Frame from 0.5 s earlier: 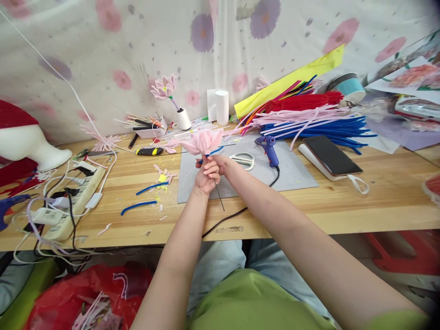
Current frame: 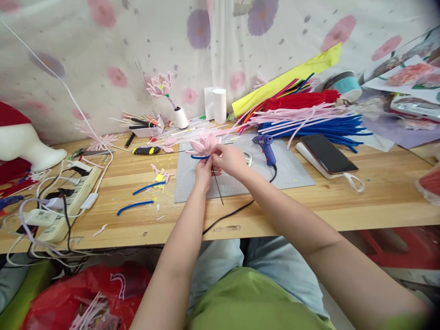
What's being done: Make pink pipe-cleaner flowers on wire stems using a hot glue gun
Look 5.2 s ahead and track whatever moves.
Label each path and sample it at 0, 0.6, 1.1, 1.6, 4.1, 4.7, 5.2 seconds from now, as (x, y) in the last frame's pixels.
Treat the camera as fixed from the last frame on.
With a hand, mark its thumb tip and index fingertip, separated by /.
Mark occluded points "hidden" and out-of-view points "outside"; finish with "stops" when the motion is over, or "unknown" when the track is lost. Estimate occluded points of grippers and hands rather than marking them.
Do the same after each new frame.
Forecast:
pink pipe-cleaner flower on wire stem: (205, 147) (198, 147) (208, 144) (209, 143) (195, 151) (205, 147) (192, 141)
long blue pipe cleaner: (200, 157) (216, 130) (236, 141) (233, 150) (199, 141) (229, 145) (221, 142)
left hand: (214, 156)/(215, 160) (205, 156)/(209, 161) (210, 157)/(216, 158) (211, 160)/(208, 160) (207, 158)/(209, 161) (209, 162)/(207, 160) (195, 156)/(193, 159)
right hand: (212, 158)/(211, 158) (205, 145)/(205, 151) (225, 141)/(227, 144) (223, 151)/(224, 153) (193, 149)/(196, 153) (229, 142)/(228, 144) unknown

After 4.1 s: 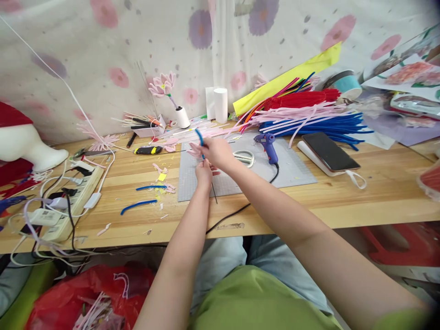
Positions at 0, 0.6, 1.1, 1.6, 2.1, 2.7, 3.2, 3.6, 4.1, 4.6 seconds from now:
pink pipe-cleaner flower on wire stem: (197, 150) (206, 146) (194, 140) (192, 143) (195, 141) (196, 138) (202, 140) (205, 144) stops
long blue pipe cleaner: (201, 140) (231, 144) (223, 141) (214, 139) (207, 150) (200, 149) (201, 154) (193, 162) stops
left hand: (209, 157)/(211, 160) (211, 161)/(209, 158) (197, 155)/(195, 157) (200, 158)/(196, 157) (200, 157)/(198, 160) (200, 156)/(199, 149) (207, 151)/(210, 150) (208, 154)/(209, 154) (207, 157)/(207, 158) (206, 157)/(207, 158)
right hand: (195, 148)/(198, 152) (230, 141)/(230, 143) unknown

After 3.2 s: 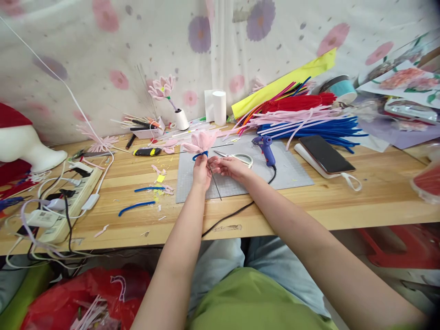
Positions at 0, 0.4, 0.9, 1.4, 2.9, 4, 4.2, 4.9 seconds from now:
pink pipe-cleaner flower on wire stem: (201, 142) (204, 146) (203, 149) (204, 148) (194, 151) (204, 146) stops
long blue pipe cleaner: (199, 156) (191, 163) (187, 163) (188, 163) (196, 148) (219, 153) (215, 154) (199, 156)
left hand: (206, 152)/(208, 152) (207, 155)/(208, 156) (206, 159)/(206, 160) (205, 159)/(206, 160) (204, 159)/(205, 159) (208, 162)/(205, 152) (207, 161)/(205, 152) (208, 156)/(210, 154)
right hand: (216, 160)/(216, 164) (219, 160)/(218, 163) (218, 161)/(217, 165) (218, 161)/(217, 165) (195, 152)/(195, 153) (223, 151)/(223, 152) (219, 155)/(219, 155) (213, 162)/(214, 163)

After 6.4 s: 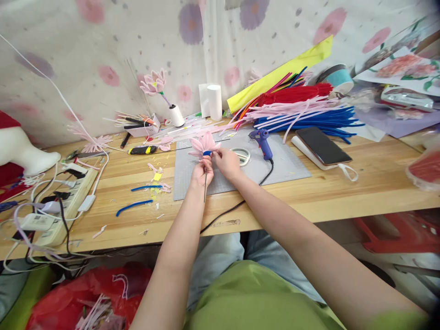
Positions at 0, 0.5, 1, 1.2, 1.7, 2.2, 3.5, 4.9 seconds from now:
left hand: (208, 160)/(207, 150) (207, 159)/(206, 148) (204, 157)/(206, 153) (206, 159)/(209, 157) stops
right hand: (214, 152)/(214, 156) (212, 153)/(209, 161) (215, 157)/(213, 159) (210, 159)/(208, 159) (202, 153)/(198, 148) (204, 155)/(203, 155) (207, 152)/(207, 161) (212, 153)/(213, 154)

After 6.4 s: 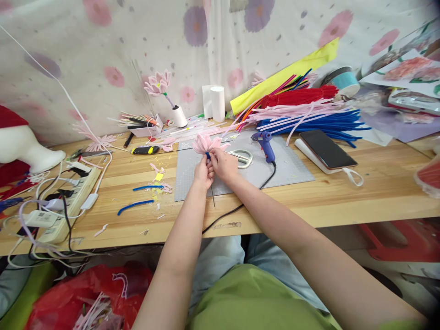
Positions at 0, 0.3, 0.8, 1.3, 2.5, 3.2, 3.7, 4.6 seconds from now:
left hand: (206, 153)/(208, 163) (207, 154)/(209, 163) (207, 154)/(209, 162) (199, 154)/(204, 157) (209, 153)/(211, 164) (211, 153)/(216, 163) (209, 151)/(216, 157) (202, 156)/(207, 160)
right hand: (211, 154)/(211, 154) (212, 154)/(213, 154) (211, 154)/(212, 154) (214, 153)/(214, 152) (209, 155)/(209, 161) (214, 150)/(212, 157) (213, 152)/(213, 158) (240, 163)/(250, 170)

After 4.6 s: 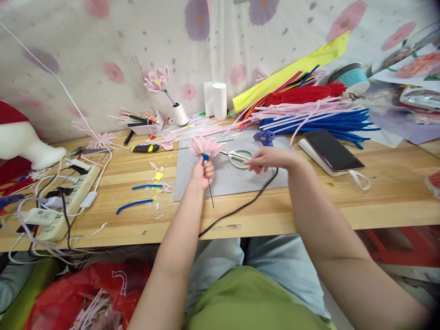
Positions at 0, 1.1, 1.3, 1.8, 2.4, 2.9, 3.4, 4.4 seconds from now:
blue hot glue gun: (265, 138) (236, 152) (237, 152) (236, 153) (232, 154) (234, 154) (238, 153) (265, 144)
right hand: (241, 164)/(251, 171) (229, 161)/(230, 157) (230, 162)/(231, 158) (228, 161)/(229, 160) (224, 162)/(226, 159) (227, 162)/(228, 159) (232, 162)/(233, 159) (231, 148)/(236, 149)

